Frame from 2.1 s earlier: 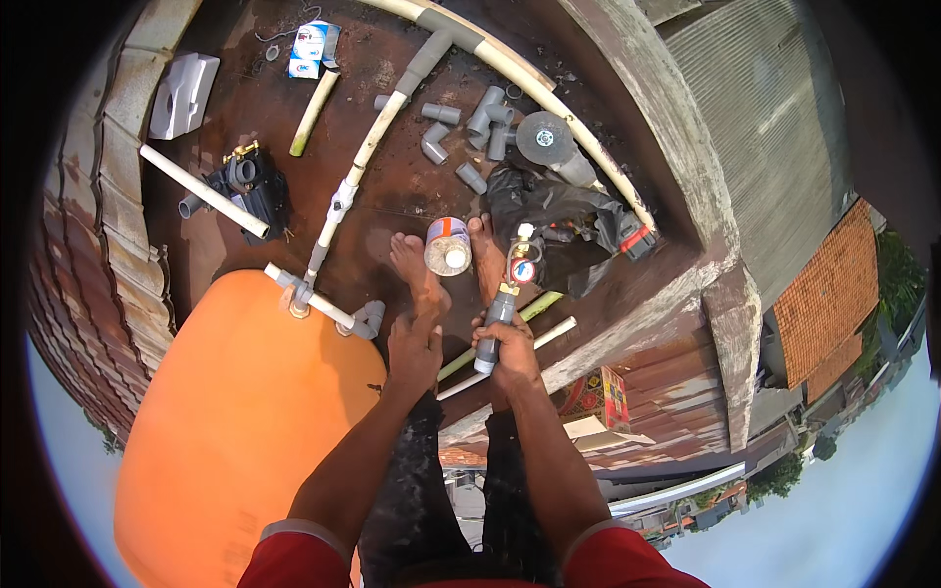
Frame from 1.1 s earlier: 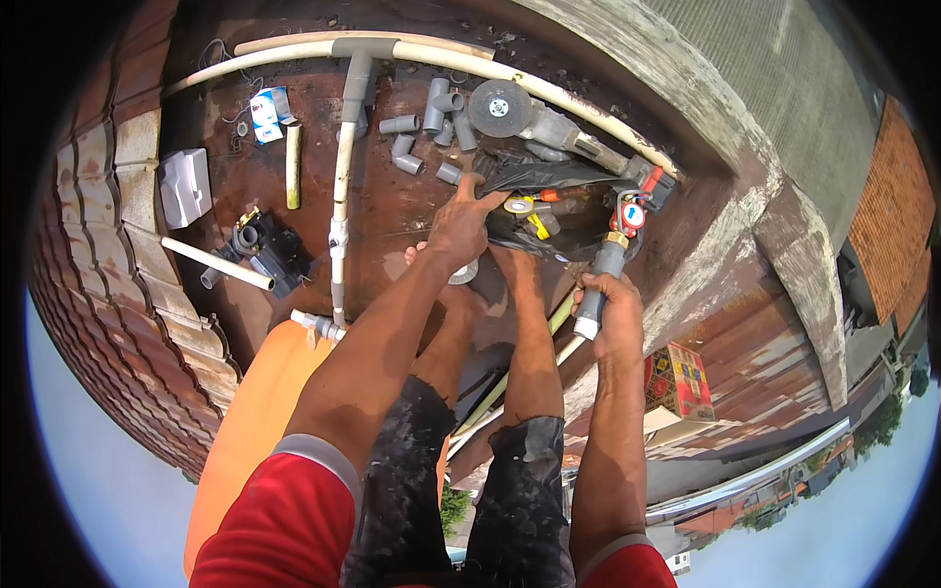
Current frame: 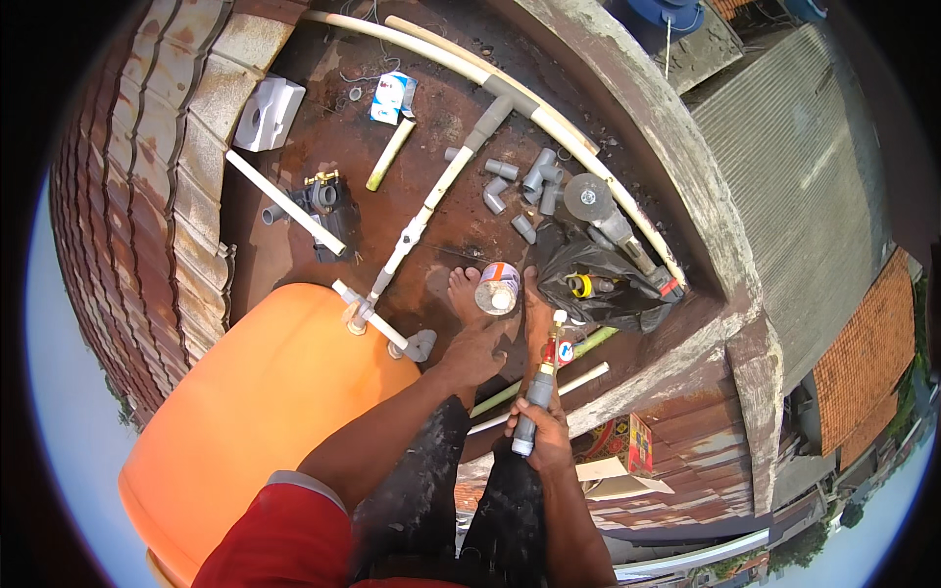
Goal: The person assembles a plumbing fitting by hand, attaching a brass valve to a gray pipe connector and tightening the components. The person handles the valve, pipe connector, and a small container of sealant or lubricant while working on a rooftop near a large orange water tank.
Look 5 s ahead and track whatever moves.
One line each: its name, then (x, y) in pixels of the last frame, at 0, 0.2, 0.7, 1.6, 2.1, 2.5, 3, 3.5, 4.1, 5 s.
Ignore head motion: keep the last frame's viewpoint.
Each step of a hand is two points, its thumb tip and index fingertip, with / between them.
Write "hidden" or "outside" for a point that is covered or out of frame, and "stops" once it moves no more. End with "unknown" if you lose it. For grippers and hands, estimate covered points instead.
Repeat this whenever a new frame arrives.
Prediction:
brass valve with red cap: (557, 350) (533, 356) (155, 522) hidden hidden hidden hidden hidden hidden hidden
gray pipe connector: (534, 407) (532, 423) outside hidden hidden hidden hidden hidden hidden hidden
left hand: (502, 359)/(509, 321) (447, 419)/(443, 397) outside/(250, 555) unknown
right hand: (521, 401)/(522, 397) (511, 424)/(515, 418) outside unknown

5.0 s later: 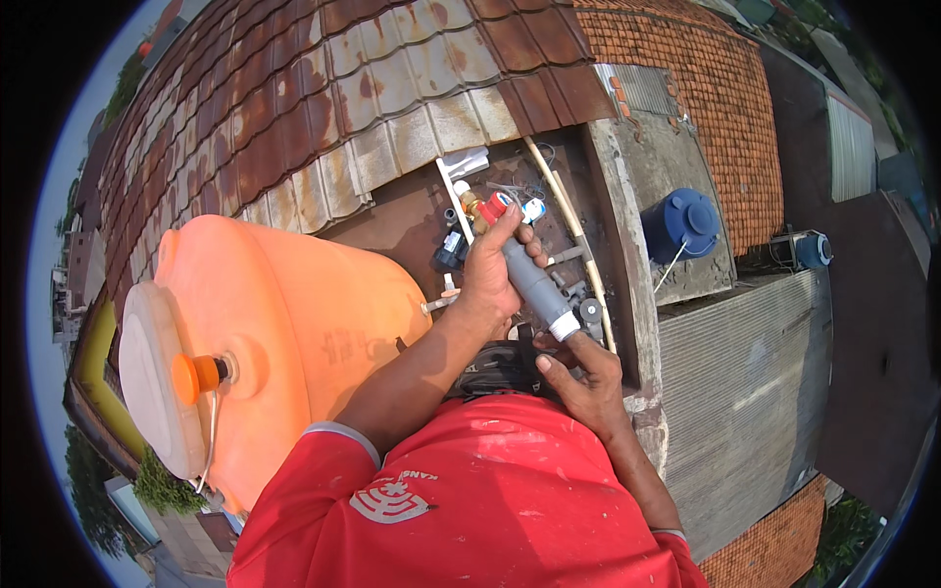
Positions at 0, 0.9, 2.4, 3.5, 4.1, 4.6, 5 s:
brass valve with red cap: (493, 210) (511, 211) (590, 266) (564, 283) (544, 282) (538, 315) (544, 318)
gray pipe connector: (538, 288) (546, 301) (588, 338) (547, 341) (533, 336) (534, 355) (540, 352)
left hand: (508, 206)/(520, 216) (531, 214)/(540, 222) (608, 278)/(617, 289) (570, 311)/(578, 311) (545, 303)/(559, 314) (542, 343)/(544, 354) (544, 340)/(543, 348)
right hand: (542, 360)/(547, 334) (602, 312)/(587, 312) (564, 361)/(571, 344) (539, 334)/(540, 328) (521, 345)/(522, 343) (523, 360)/(523, 362) (544, 360)/(534, 363)

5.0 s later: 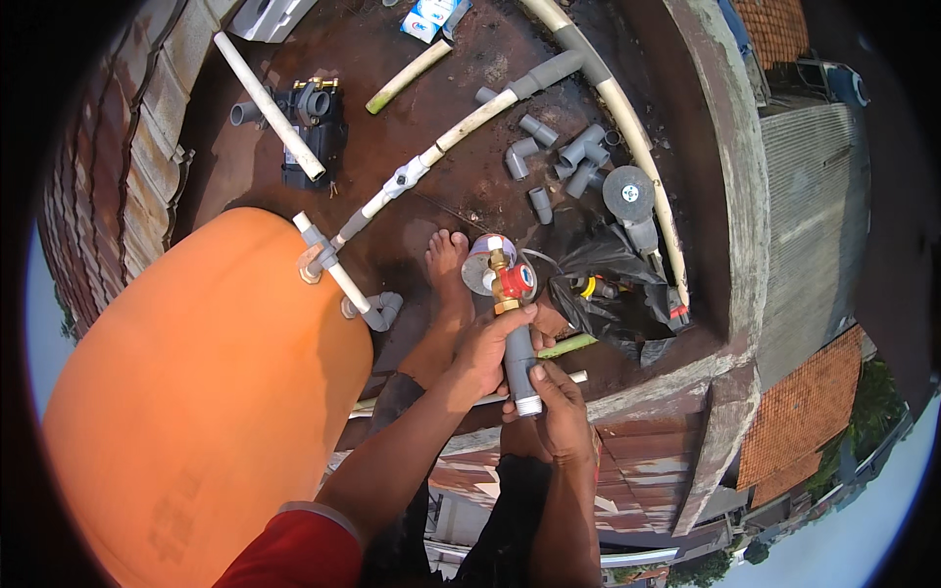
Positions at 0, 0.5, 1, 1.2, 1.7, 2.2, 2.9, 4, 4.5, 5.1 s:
brass valve with red cap: (510, 281) (516, 266) (553, 244) (554, 241) (565, 207) (559, 184) (545, 186) stops
gray pipe connector: (519, 360) (525, 345) (554, 281) (550, 279) (554, 268) (567, 229) stops
short cream PVC pipe: (409, 76) (409, 76) (419, 68) (422, 59) (433, 121) (494, 256) (458, 291) (416, 366) (416, 312) (368, 208)
left hand: (530, 306)/(532, 316) (537, 295)/(543, 291) (421, 84)/(401, 70) (422, 72)/(410, 55) (430, 140)/(431, 125) (502, 275)/(506, 260) (471, 305)/(468, 293) (438, 369)/(429, 354) (442, 293)/(437, 294) (338, 135)/(352, 139)
right hand: (535, 363)/(515, 363) (512, 348)/(522, 316) (541, 294)/(557, 286) (534, 285)/(550, 278) (568, 259)/(543, 259) (555, 240)/(575, 237) (552, 371)/(546, 378) (565, 392)/(565, 395) (440, 349)/(447, 304) (380, 222)/(405, 212)

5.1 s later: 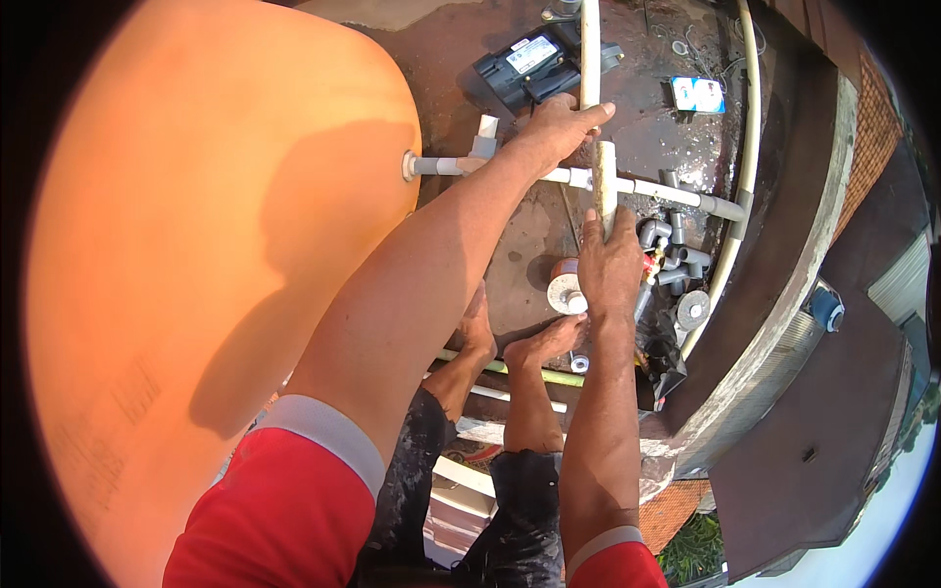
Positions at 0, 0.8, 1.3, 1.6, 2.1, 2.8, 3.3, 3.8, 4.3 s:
brass valve with red cap: (650, 266) (650, 266) (650, 266) (650, 266) (650, 266) (649, 262) (710, 309) (552, 356) (559, 353)
gray pipe connector: (643, 300) (643, 300) (643, 300) (643, 300) (643, 300) (637, 290) (690, 370) (546, 428) (549, 420)
short cream PVC pipe: (604, 198) (584, 166) (577, 204) (607, 290) (601, 267) (601, 267) (601, 267) hidden hidden
left hand: (609, 112)/(591, 115) (609, 68)/(605, 84) (600, 67)/(598, 84) (539, 203)/(536, 189) (442, 447)/(421, 382) (450, 322)/(449, 290) (566, 344)/(586, 305) (549, 312)/(577, 326) (573, 295)/(589, 312)
right hand: (595, 214)/(610, 223) (580, 164)/(571, 186) (572, 197)/(560, 211) (595, 300)/(610, 302) (584, 320)/(607, 308) (620, 283)/(642, 290) (681, 351)/(686, 338) (556, 429)/(533, 403) (541, 383)/(535, 377)

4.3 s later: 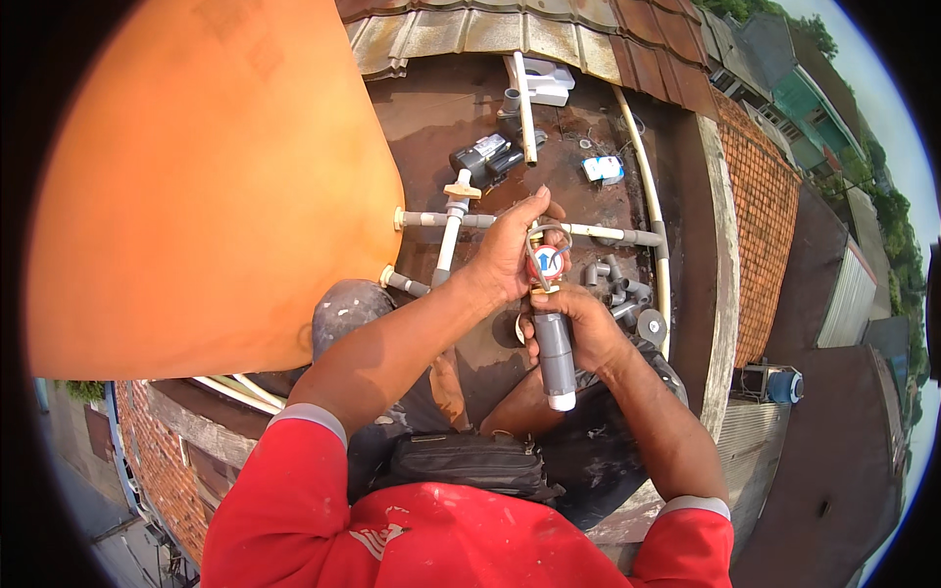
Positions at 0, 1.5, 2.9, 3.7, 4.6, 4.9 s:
brass valve with red cap: (545, 263) (554, 282) (545, 239) (544, 241) (554, 228) (535, 212)
gray pipe connector: (554, 353) (556, 354) (562, 326) (562, 330) (579, 317) (570, 305)
left hand: (544, 188)/(559, 216) (583, 206)/(605, 216) (537, 169)/(554, 186) (537, 170)/(555, 189) (535, 175)/(570, 191) (483, 143)/(562, 158)
right hand: (537, 294)/(528, 305) (522, 311)/(528, 303) (561, 262)/(543, 269) (559, 260)/(531, 271) (590, 256)/(543, 273) (583, 274)/(546, 299)

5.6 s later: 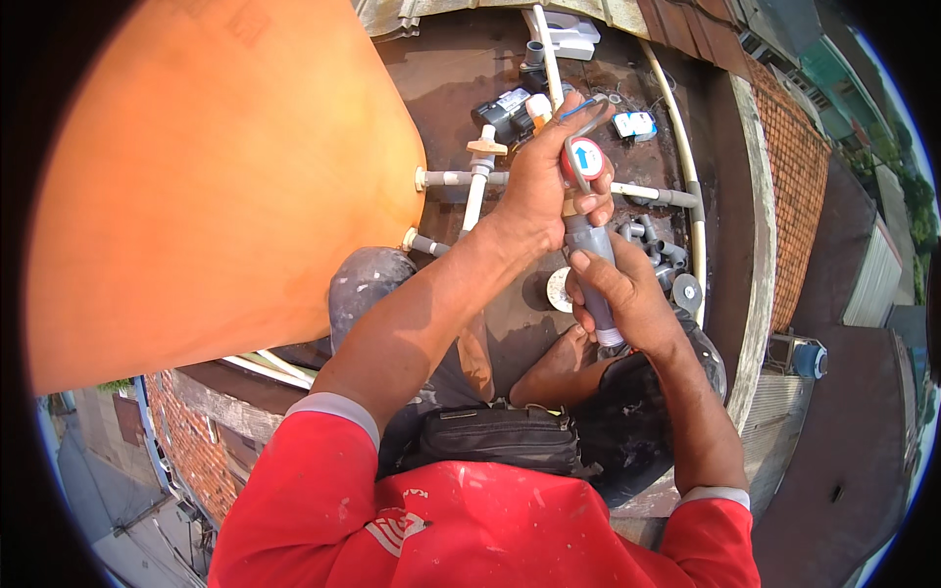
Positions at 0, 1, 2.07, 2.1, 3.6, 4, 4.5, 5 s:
brass valve with red cap: (581, 160) (581, 172) (569, 156) (570, 156) (565, 149) (542, 135) (553, 126) (555, 130)
gray pipe connector: (594, 279) (599, 245) (604, 257) (604, 256) (592, 251) (588, 244) (591, 232) (587, 225)
left hand: (575, 103)/(605, 106) (541, 94)/(594, 128) (523, 78)/(577, 107) (524, 77)/(580, 108) (508, 90)/(593, 119) (523, 101)/(589, 118) (502, 103)/(580, 118) (492, 89)/(570, 111)
right hand: (573, 254)/(572, 261) (584, 259)/(605, 251) (623, 244)/(600, 241) (623, 246)/(598, 244) (575, 277)/(593, 228) (572, 275)/(591, 225) (575, 269)/(598, 230) (576, 266)/(598, 230)

